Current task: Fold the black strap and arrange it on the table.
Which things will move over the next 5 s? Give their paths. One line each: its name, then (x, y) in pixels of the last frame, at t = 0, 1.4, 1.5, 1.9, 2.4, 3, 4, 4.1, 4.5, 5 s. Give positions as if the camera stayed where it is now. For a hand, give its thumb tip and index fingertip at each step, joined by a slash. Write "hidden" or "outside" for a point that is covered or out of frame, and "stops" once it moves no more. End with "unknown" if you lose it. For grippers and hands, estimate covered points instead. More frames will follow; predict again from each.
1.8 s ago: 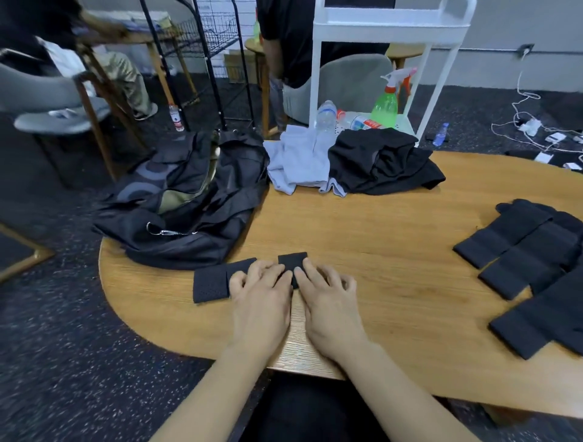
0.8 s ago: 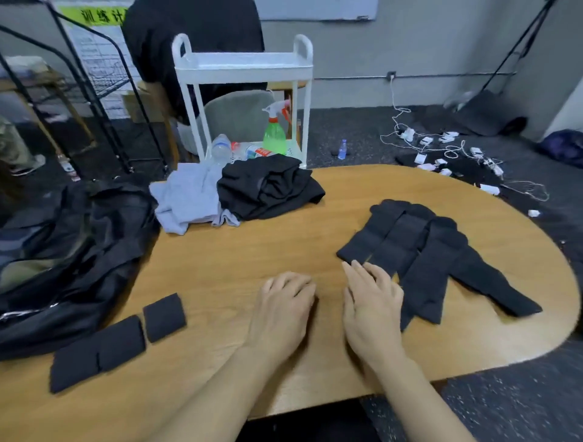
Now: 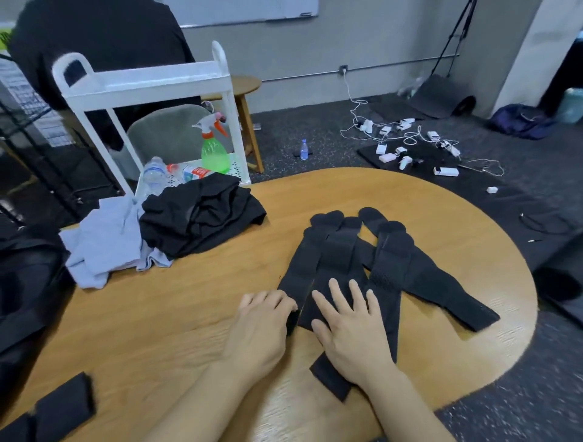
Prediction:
black elastic strap: (302, 269) (262, 334) (258, 338) (240, 359) (247, 344) (237, 352) (244, 329) (243, 329) (237, 336) (233, 334)
left hand: (277, 316)/(296, 314) (255, 381)/(261, 353) (249, 390)/(256, 359) (231, 408)/(233, 386) (238, 400)/(235, 383) outside/(228, 391) (231, 367)/(231, 353) (224, 367)/(234, 358) (223, 415)/(230, 380) (213, 370)/(211, 364)
right hand: (319, 324)/(323, 308) (315, 273)/(315, 252) (315, 273)/(316, 252) (246, 350)/(241, 343) (252, 314)/(226, 303) (259, 410)/(227, 362) (251, 360)/(255, 337) (250, 367)/(249, 350) (240, 398)/(241, 370) (239, 367)/(240, 356)

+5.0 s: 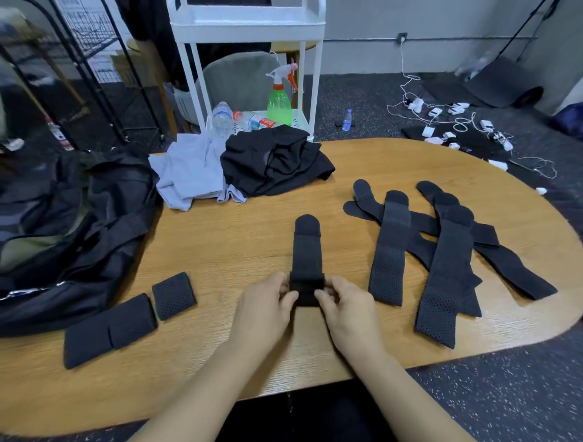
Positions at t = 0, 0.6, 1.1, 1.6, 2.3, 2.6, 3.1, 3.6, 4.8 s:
black elastic strap: (307, 266) (307, 262) (305, 270) (300, 267) (299, 263) (298, 268) (295, 284) (282, 274) (208, 309)
left hand: (295, 289)/(292, 284) (295, 282)/(300, 271) (296, 312)/(298, 292) (292, 282)/(291, 276) (293, 277)/(298, 255) (294, 295)/(298, 261) (285, 297)/(289, 284) (273, 281)/(276, 282) (195, 334)/(191, 301)
right hand: (317, 291)/(317, 283) (314, 289)/(313, 275) (317, 317)/(312, 294) (314, 278)/(315, 273) (313, 305)/(308, 274) (309, 295)/(305, 266) (309, 292)/(308, 269) (293, 265)/(296, 250) (212, 331)/(197, 311)

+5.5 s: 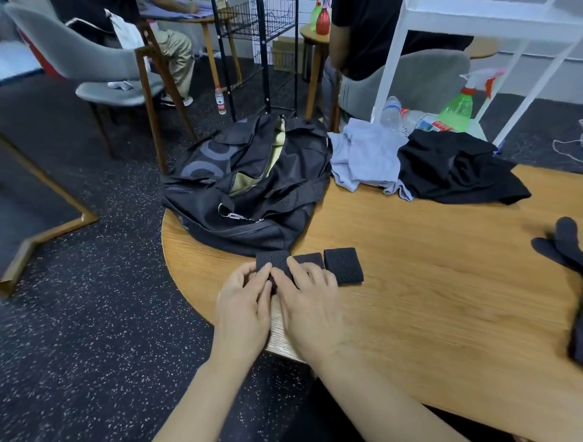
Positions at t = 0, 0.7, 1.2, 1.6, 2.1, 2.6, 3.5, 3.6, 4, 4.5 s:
black elastic strap: outside outside outside (512, 303) (483, 302) (477, 299) (487, 292) (485, 289) stops
left hand: (266, 283)/(269, 266) (477, 323)/(484, 304) outside (551, 367)/(533, 344) (517, 367)/(503, 342) (523, 369)/(509, 343) (501, 342)/(513, 304) (501, 327)/(505, 288) (498, 324)/(499, 293) (517, 343)/(510, 305)
right hand: (282, 296)/(279, 273) (536, 325)/(525, 299) outside outside (579, 318)/(543, 284) (521, 284)/(488, 252) (524, 350)/(522, 327) (519, 331)/(520, 319) (519, 323)/(529, 300) (512, 340)/(508, 316)

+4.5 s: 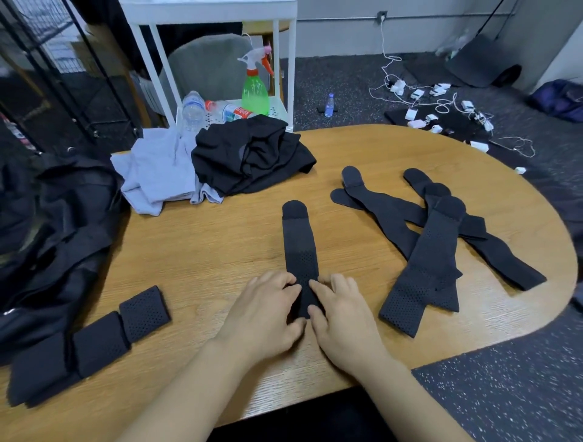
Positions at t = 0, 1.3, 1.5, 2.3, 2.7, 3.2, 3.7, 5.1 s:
black elastic strap: (301, 259) (295, 262) (295, 268) (280, 287) (279, 284) (277, 294) (277, 287) (197, 325)
left hand: (311, 310)/(307, 274) (292, 286)/(299, 263) (299, 309)/(297, 271) (277, 297)/(276, 288) (275, 298)/(281, 273) (280, 317)/(282, 278) (265, 294)/(266, 277) (205, 334)/(202, 298)
right hand: (312, 307)/(311, 283) (317, 305)/(311, 279) (310, 312)/(308, 291) (297, 287)/(298, 270) (294, 308)/(301, 289) (296, 318)/(285, 284) (289, 289)/(284, 270) (221, 334)/(212, 306)

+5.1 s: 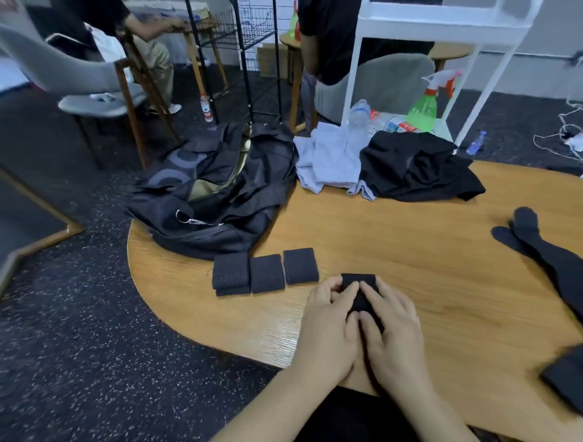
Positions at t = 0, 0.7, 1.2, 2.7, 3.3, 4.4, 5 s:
black elastic strap: (360, 292) (265, 264) (262, 263) hidden (266, 266) stops
black elastic strap: (567, 278) hidden hidden (580, 292) (460, 298) (426, 293) (429, 282)
left hand: (353, 304)/(357, 273) (256, 282)/(259, 265) (251, 285)/(253, 265) outside/(579, 313) (457, 332)/(458, 323) (426, 336)/(428, 315) (424, 324)/(429, 289)
right hand: (363, 311)/(357, 284) (272, 281)/(267, 261) (270, 295)/(265, 266) outside outside (459, 273)/(435, 244) (447, 331)/(445, 305)

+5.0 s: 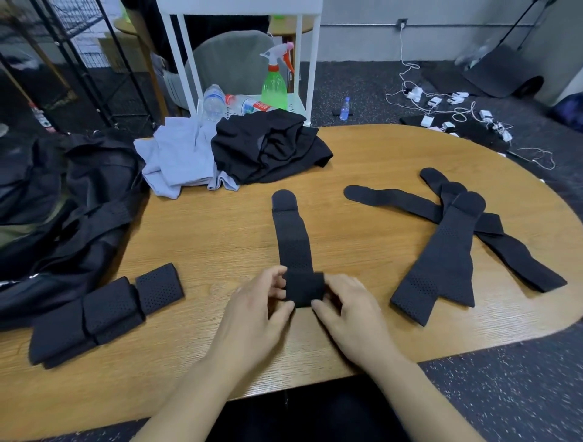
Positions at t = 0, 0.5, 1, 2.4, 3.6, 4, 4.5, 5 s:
left hand: (293, 301)/(290, 266) (289, 294)/(293, 272) (296, 312)/(295, 287) (293, 291)/(291, 264) (278, 273)/(287, 247) (287, 285)/(290, 255) (286, 279)/(288, 281) (285, 269)/(282, 254)
right hand: (315, 299)/(309, 274) (306, 288)/(307, 260) (308, 320)/(303, 285) (305, 285)/(303, 272) (301, 284)/(296, 260) (299, 289)/(293, 267) (310, 269)/(311, 257) (299, 272)/(306, 258)

